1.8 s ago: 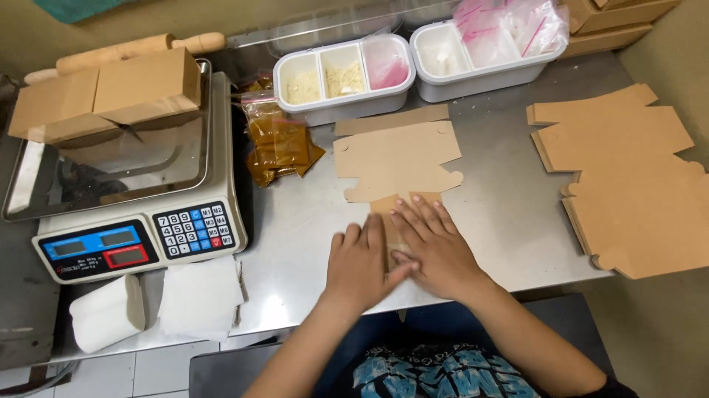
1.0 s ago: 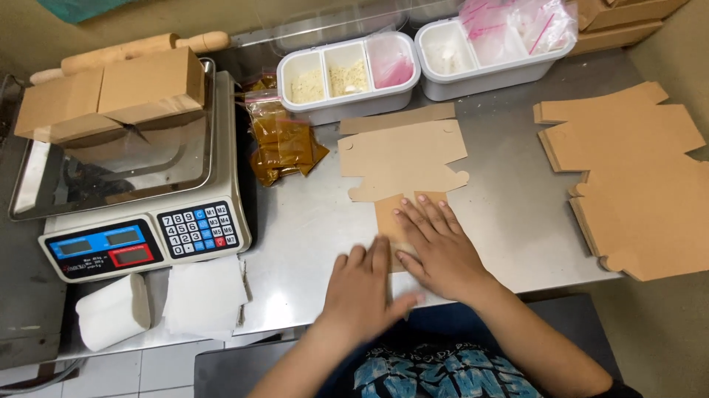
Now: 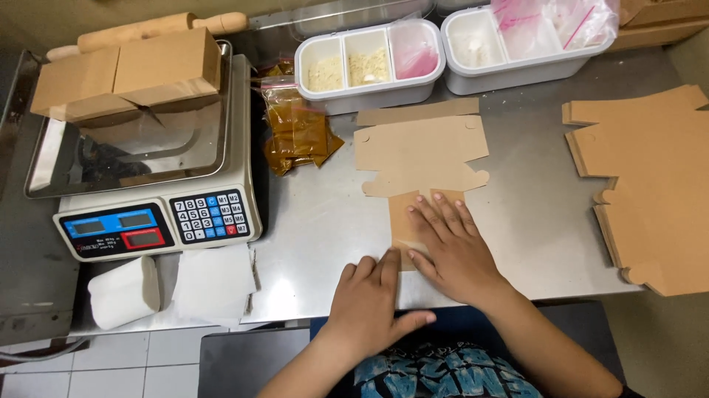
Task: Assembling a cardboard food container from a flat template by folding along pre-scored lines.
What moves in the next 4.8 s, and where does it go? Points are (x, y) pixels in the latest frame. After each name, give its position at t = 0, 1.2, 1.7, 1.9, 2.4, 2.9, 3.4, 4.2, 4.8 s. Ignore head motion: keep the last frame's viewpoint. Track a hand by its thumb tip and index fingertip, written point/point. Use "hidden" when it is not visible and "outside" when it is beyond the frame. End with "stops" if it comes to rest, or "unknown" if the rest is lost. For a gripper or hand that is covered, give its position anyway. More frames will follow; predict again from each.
left hand: (434, 315)/(400, 252) (436, 277)/(399, 218) (435, 274)/(398, 216) (437, 257)/(399, 206) (437, 313)/(401, 246) (448, 314)/(405, 250) (430, 263)/(399, 212) (398, 284)/(424, 224) (400, 279)/(409, 220)
right hand: (410, 253)/(410, 209) (412, 253)/(412, 209) (412, 251)/(413, 206) (412, 250)/(414, 206) (411, 250)/(412, 206) (412, 254)/(413, 212) (412, 253)/(413, 209) (453, 261)/(438, 208) (456, 272)/(445, 200)

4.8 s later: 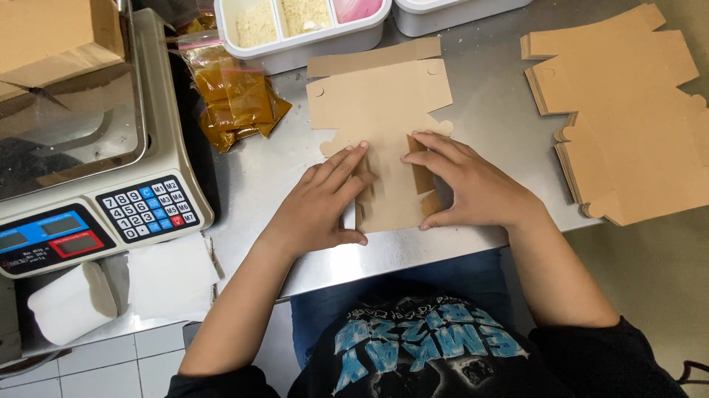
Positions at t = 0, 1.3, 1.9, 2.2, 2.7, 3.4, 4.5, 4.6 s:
left hand: (368, 246)/(371, 183) (444, 201)/(426, 158) (433, 205)/(419, 135) (431, 201)/(419, 132) (431, 203)/(413, 132) (428, 208)/(413, 133) stops
right hand: (423, 232)/(406, 157) (448, 141)/(457, 95) (439, 157)/(435, 96) (435, 216)/(434, 164) (422, 136)/(425, 91) (421, 145)/(425, 124) (436, 204)/(434, 173) (443, 229)/(442, 201)

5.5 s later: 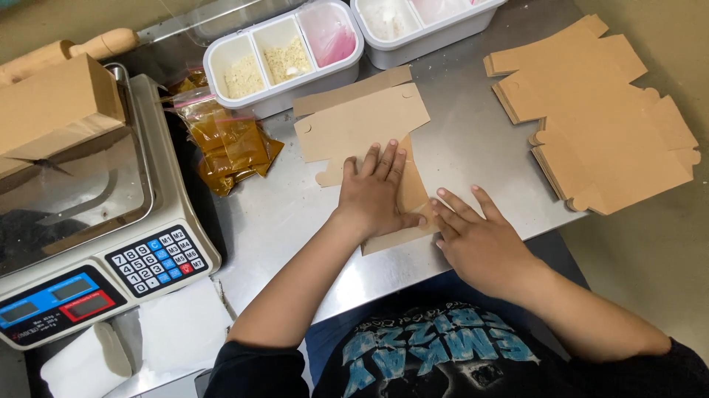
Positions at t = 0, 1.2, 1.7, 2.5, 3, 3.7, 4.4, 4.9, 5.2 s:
left hand: (426, 221)/(401, 154) (422, 222)/(401, 155) (423, 220)/(400, 155) (424, 219)/(401, 154) (425, 221)/(402, 154) (425, 222)/(403, 154) (426, 220)/(402, 155) (350, 171)/(351, 133) (350, 248)/(348, 211)
right hand: (441, 246)/(439, 221) (410, 164)/(412, 148) (426, 214)/(423, 190) (439, 230)/(434, 214) (430, 209)/(427, 188) (415, 158)/(414, 144) (410, 164)/(414, 147) (416, 170)/(416, 138) (413, 174)/(396, 146)

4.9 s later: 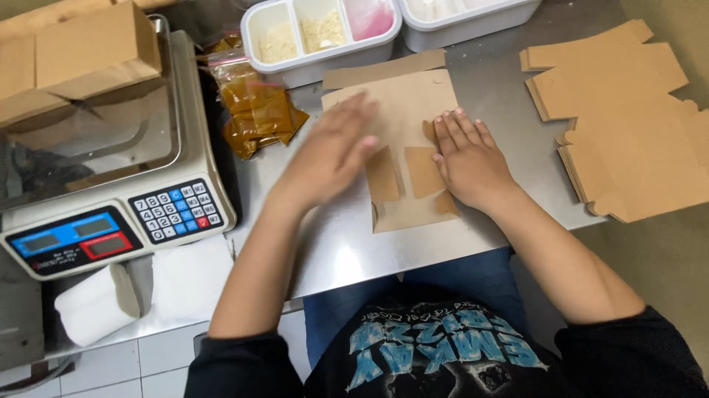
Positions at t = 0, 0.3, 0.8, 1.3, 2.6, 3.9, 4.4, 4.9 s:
left hand: (373, 141)/(378, 105) (361, 221)/(364, 186) (383, 219)/(378, 184) (362, 176)/(341, 130) (399, 216)/(371, 181) (414, 278)/(382, 226) (393, 165)/(358, 142) (412, 267)/(379, 220)
right hand: (436, 155)/(440, 124) (432, 159)/(419, 129) (377, 211)/(378, 156) (380, 207)/(378, 159) (385, 208)/(376, 153) (385, 204)/(376, 148) (387, 206)/(377, 154) (385, 207)/(377, 155)

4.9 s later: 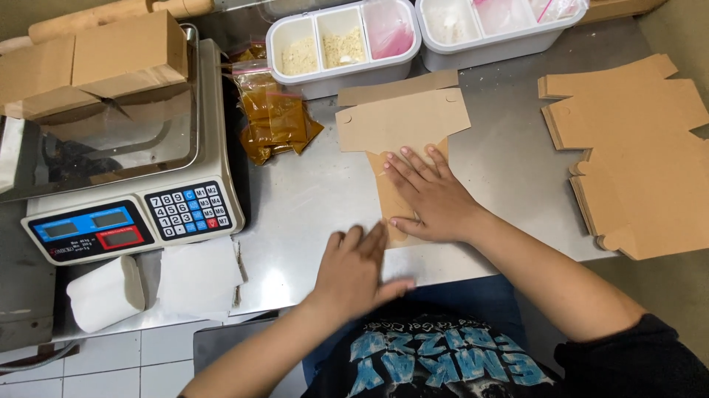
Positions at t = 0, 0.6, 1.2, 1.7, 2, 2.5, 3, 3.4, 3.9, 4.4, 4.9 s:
left hand: (412, 286)/(383, 235) (408, 268)/(382, 226) (401, 198)/(373, 168) (407, 258)/(382, 214) (406, 192)/(375, 167) (409, 252)/(381, 208) (411, 265)/(381, 221) (409, 222)/(377, 186) (418, 307)/(385, 248) (413, 192)/(375, 159) (414, 296)/(384, 243)

